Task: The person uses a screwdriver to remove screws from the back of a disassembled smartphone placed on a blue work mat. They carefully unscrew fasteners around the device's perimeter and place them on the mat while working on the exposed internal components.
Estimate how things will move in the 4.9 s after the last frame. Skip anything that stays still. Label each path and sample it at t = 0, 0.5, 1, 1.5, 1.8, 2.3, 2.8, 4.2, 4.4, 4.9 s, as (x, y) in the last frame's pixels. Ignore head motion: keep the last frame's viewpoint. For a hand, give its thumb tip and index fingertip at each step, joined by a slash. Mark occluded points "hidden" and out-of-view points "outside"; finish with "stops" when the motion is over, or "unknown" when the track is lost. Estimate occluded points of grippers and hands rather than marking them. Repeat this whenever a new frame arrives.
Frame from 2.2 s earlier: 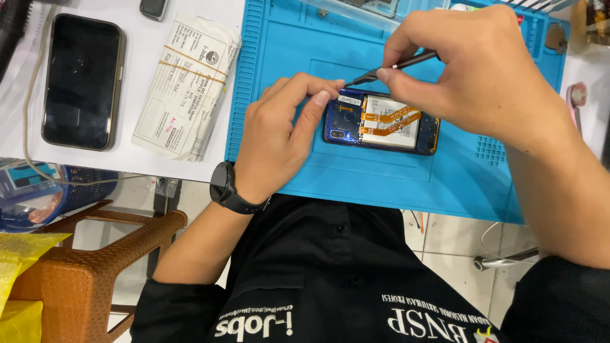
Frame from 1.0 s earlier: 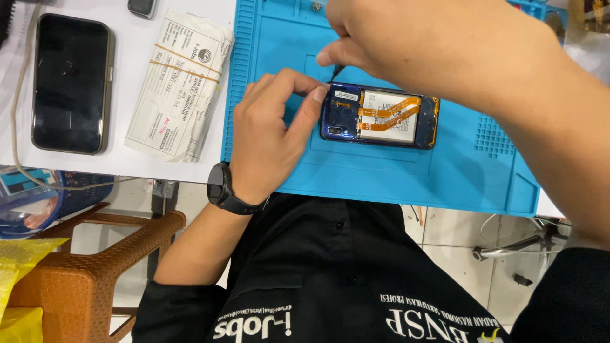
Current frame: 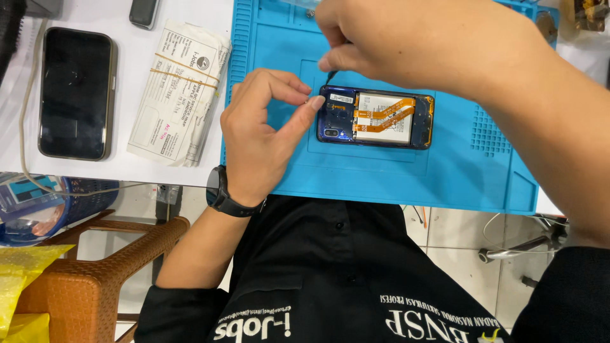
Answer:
black precision screwdriver: (333, 73) (341, 56) (335, 71) (331, 81) (381, 53) (383, 81) (373, 83) hidden hidden (341, 78)
left hand: (317, 97)/(300, 104) (317, 97)/(299, 107) (318, 96)/(299, 107) (318, 98)/(300, 108) (316, 97)/(299, 108) (318, 99)/(300, 111) (321, 102)/(302, 111) (335, 125)/(326, 94) stops
right hand: (332, 60)/(365, 49) (334, 69)/(343, 47) (326, 56)/(379, 51) (332, 71)/(358, 58) (352, 58)/(379, 55) (344, 80)/(375, 85) (346, 85)/(370, 86) (328, 84)/(370, 62) (342, 73)/(388, 70) (347, 87)/(358, 78)

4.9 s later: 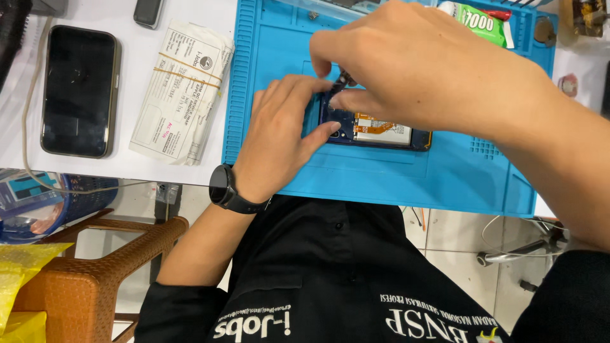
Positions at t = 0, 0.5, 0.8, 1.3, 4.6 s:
black precision screwdriver: (343, 79) (339, 84) (338, 85) (351, 68) hidden
left hand: (338, 125)/(329, 93) (337, 127)/(329, 89) (337, 125)/(328, 89) (336, 123)/(328, 91) (314, 92)/(301, 59)
right hand: (349, 88)/(359, 79) (324, 67)/(393, 61) (325, 69)/(388, 69) (347, 87)/(357, 67) (403, 38)/(408, 34)

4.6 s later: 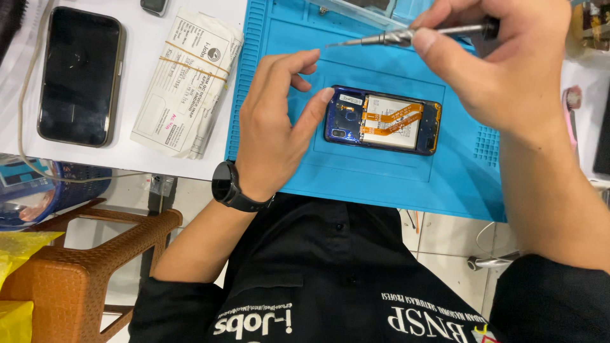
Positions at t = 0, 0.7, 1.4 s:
silver precision screwdriver: (419, 35) (415, 88) (408, 95)
left hand: (326, 90)/(316, 56) (334, 98)/(319, 103) (332, 100)/(320, 109)
right hand: (420, 40)/(425, 36) (422, 82)/(431, 79) (406, 96)/(416, 95)

